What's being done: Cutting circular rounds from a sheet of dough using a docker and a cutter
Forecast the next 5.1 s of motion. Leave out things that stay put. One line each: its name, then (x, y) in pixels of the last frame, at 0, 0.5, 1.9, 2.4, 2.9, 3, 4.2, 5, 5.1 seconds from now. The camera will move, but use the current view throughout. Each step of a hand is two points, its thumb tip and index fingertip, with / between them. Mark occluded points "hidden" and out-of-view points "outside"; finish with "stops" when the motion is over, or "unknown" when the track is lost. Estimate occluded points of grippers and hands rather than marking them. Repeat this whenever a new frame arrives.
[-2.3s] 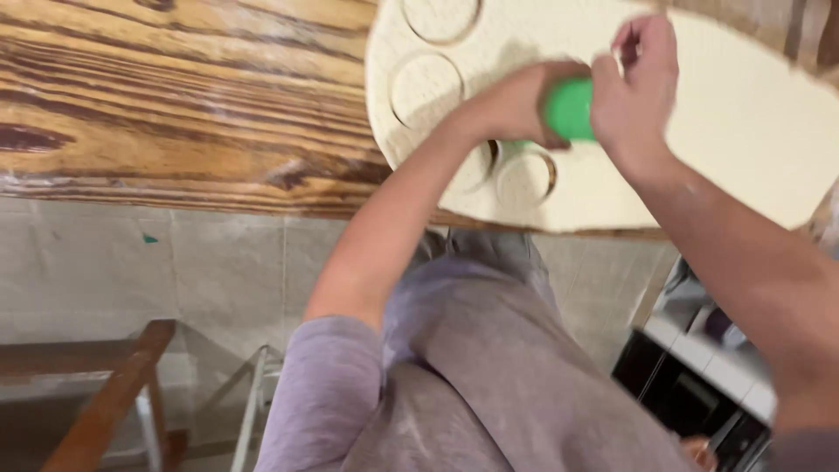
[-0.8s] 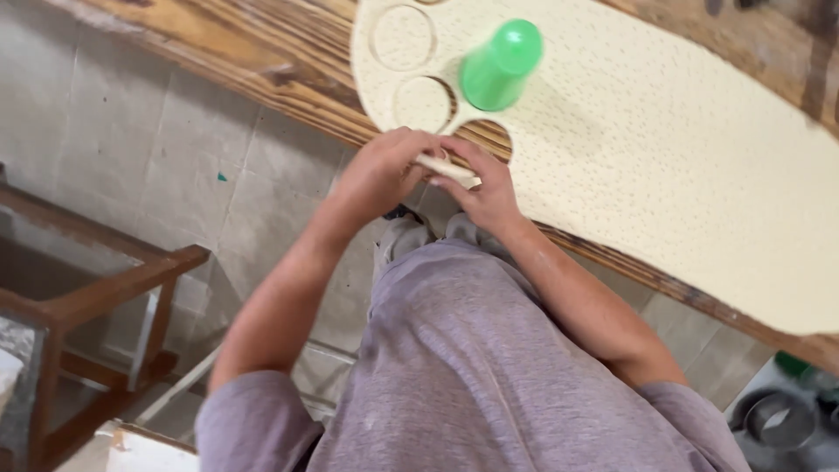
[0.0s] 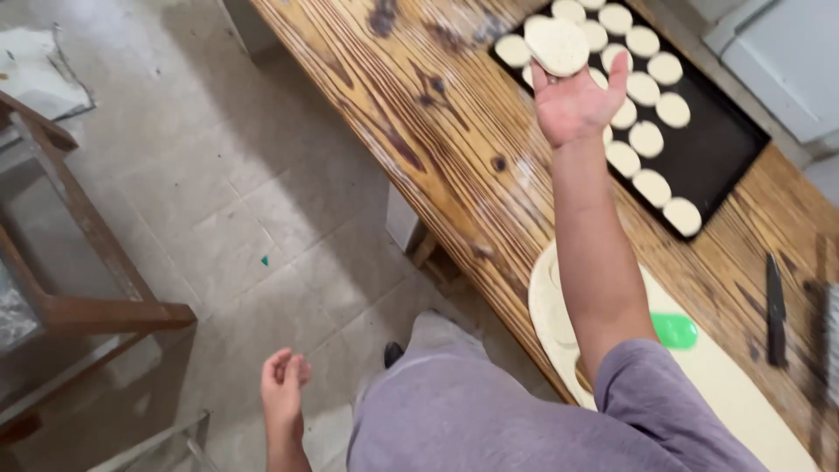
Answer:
green plastic cup cutter: (669, 332) (669, 332) (669, 332) (669, 332) (669, 332) (669, 332) (638, 319) (643, 328) (679, 349)
round dough disc: (558, 46) outside outside outside outside (453, 79) (510, 190) stops
left hand: (294, 355)/(289, 349) (260, 268)/(260, 270) (224, 128)/(229, 128) (223, 129)/(230, 129) (258, 140)/(264, 143) (280, 151)/(285, 153) (587, 271)/(593, 271) (601, 280)/(614, 277) (596, 273)/(601, 275)
right hand: (626, 52)/(571, 29) outside outside outside outside (493, 78)/(464, 52) (669, 289)/(671, 295) (665, 304)/(678, 300) (715, 320)/(729, 322)

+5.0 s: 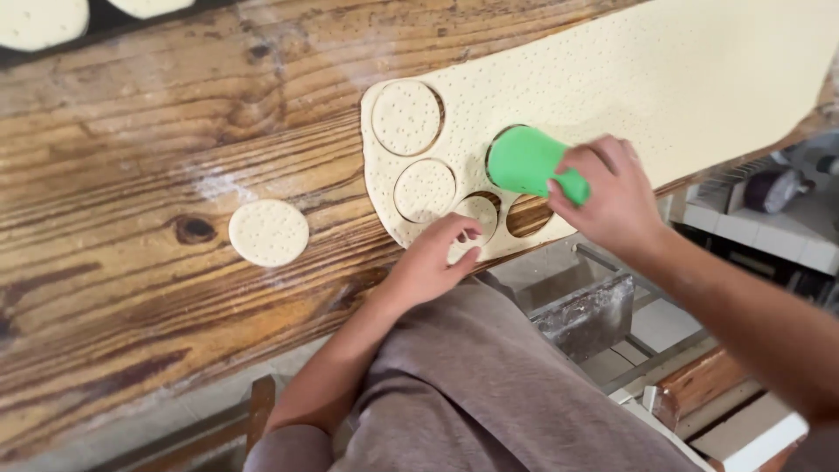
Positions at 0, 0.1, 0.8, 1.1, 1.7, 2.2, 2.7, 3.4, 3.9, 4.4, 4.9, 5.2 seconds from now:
green plastic cup cutter: (535, 165) (597, 171) (579, 155) (536, 163) (483, 131) (482, 101) (510, 93) (535, 110) (674, 216) (608, 244) (580, 228) (598, 211)
left hand: (477, 255)/(483, 234) (465, 251)/(468, 237) (550, 242)/(550, 227) (536, 171)/(526, 161) (547, 95)/(536, 74) (557, 100)/(550, 60) (545, 126)/(577, 75) (574, 123)/(606, 71) (701, 197)/(695, 172) (662, 219)/(636, 187) (631, 215)/(630, 197) (645, 218)/(662, 187)
right hand: (547, 183)/(556, 167) (615, 184)/(631, 172) (559, 114)/(562, 101) (545, 126)/(546, 109) (523, 112)/(502, 84) (544, 88)/(519, 74) (574, 51)/(555, 36) (585, 62)/(593, 55) (710, 189)/(701, 187) (642, 212)/(639, 210) (638, 222)/(622, 215) (653, 203)/(642, 197)

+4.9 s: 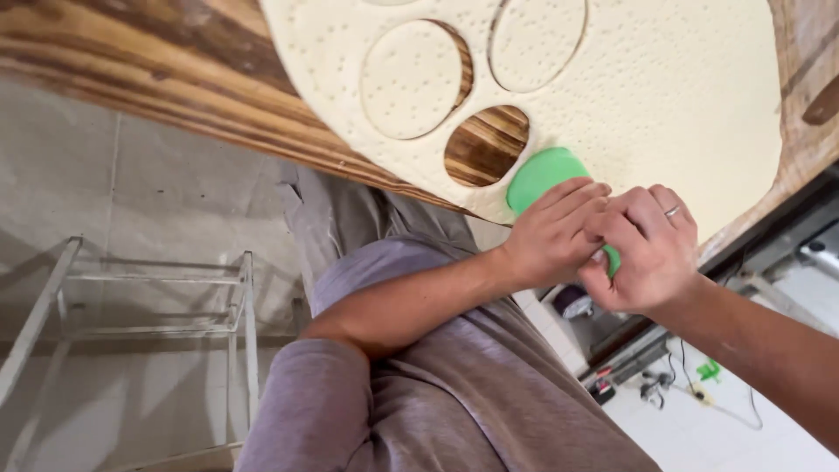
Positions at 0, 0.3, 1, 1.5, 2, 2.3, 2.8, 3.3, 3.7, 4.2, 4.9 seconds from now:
green plastic cup cutter: (561, 205) (576, 209) (563, 203) (619, 252) (643, 124) (629, 106) (638, 94) (642, 115) (649, 122) (759, 79) (704, 6)
left hand: (608, 238)/(619, 216) (586, 258)/(635, 233) (619, 260)/(618, 225) (640, 300)/(694, 266) (691, 148)/(728, 122) (682, 136)/(711, 124) (704, 132)/(721, 111) (641, 172)/(708, 136) (630, 186)/(685, 156) (801, 133)/outside (792, 45)/(808, 2)
right hand: (602, 253)/(592, 232) (642, 240)/(639, 223) (607, 244)/(593, 238) (690, 276)/(681, 267) (722, 152)/(706, 122) (699, 156)/(679, 123) (688, 158)/(672, 130) (720, 142)/(704, 111) (734, 135)/(741, 98) (836, 146)/outside (781, 46)/outside

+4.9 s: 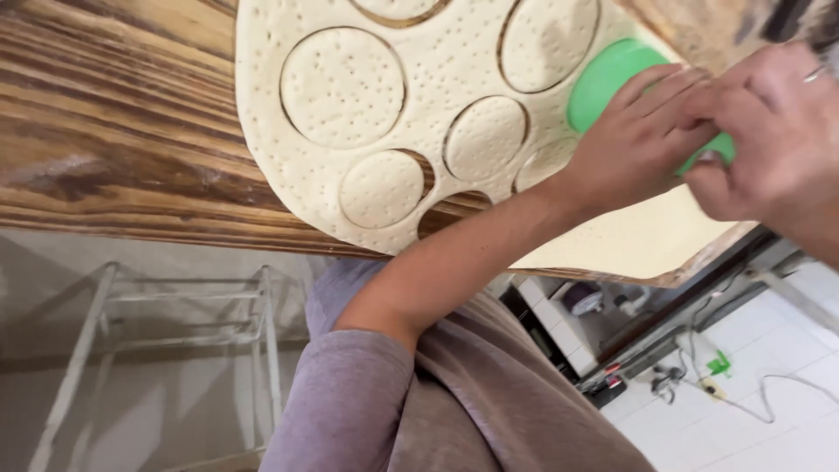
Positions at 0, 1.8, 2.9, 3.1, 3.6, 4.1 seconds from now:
green plastic cup cutter: (642, 105) (682, 206) (578, 267) stops
left hand: (719, 139)/(728, 107) (694, 247)/(747, 244) (620, 290)/(624, 285) (620, 281)/(634, 275) (615, 295)/(630, 288) (615, 294)/(633, 276)

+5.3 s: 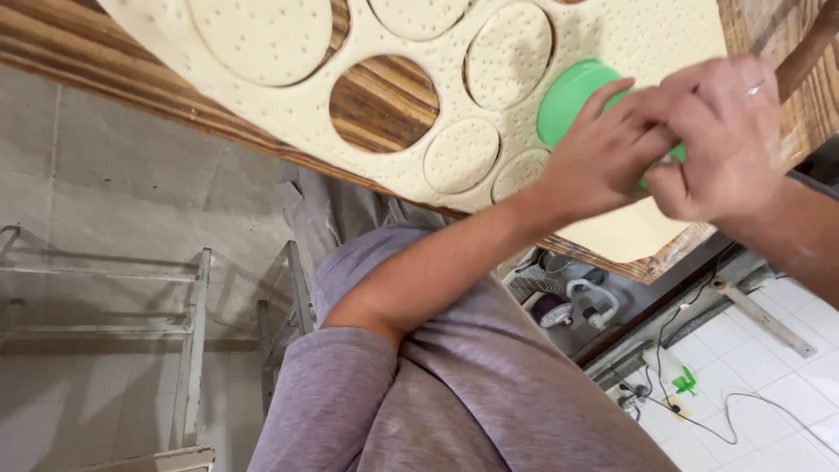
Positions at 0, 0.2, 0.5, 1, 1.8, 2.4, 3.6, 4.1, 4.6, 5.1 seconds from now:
green plastic cup cutter: (603, 121) (601, 119) (615, 115) (628, 123) (732, 96) (688, 29) hidden hidden outside (698, 29)
left hand: (664, 157)/(685, 125) (659, 141)/(682, 127) (649, 163)/(697, 134) (622, 174)/(669, 151) (762, 156)/outside (744, 67)/(784, 39) unknown
right hand: (666, 154)/(644, 109) (667, 150)/(657, 109) (688, 148)/(690, 117) (715, 133)/(725, 104) (817, 126)/(817, 130) (794, 39)/(763, 21) unknown

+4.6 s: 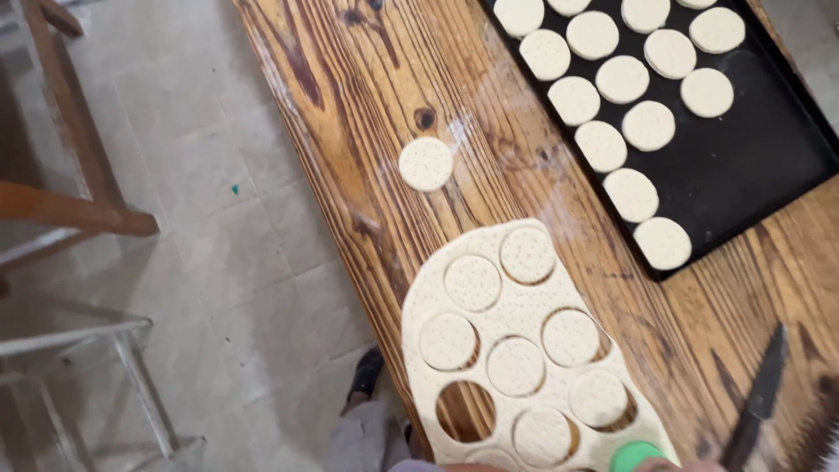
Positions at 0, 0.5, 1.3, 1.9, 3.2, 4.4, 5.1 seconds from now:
green plastic cup cutter: (638, 459) outside outside outside outside outside outside
right hand: outside/(700, 467) outside outside outside outside outside outside

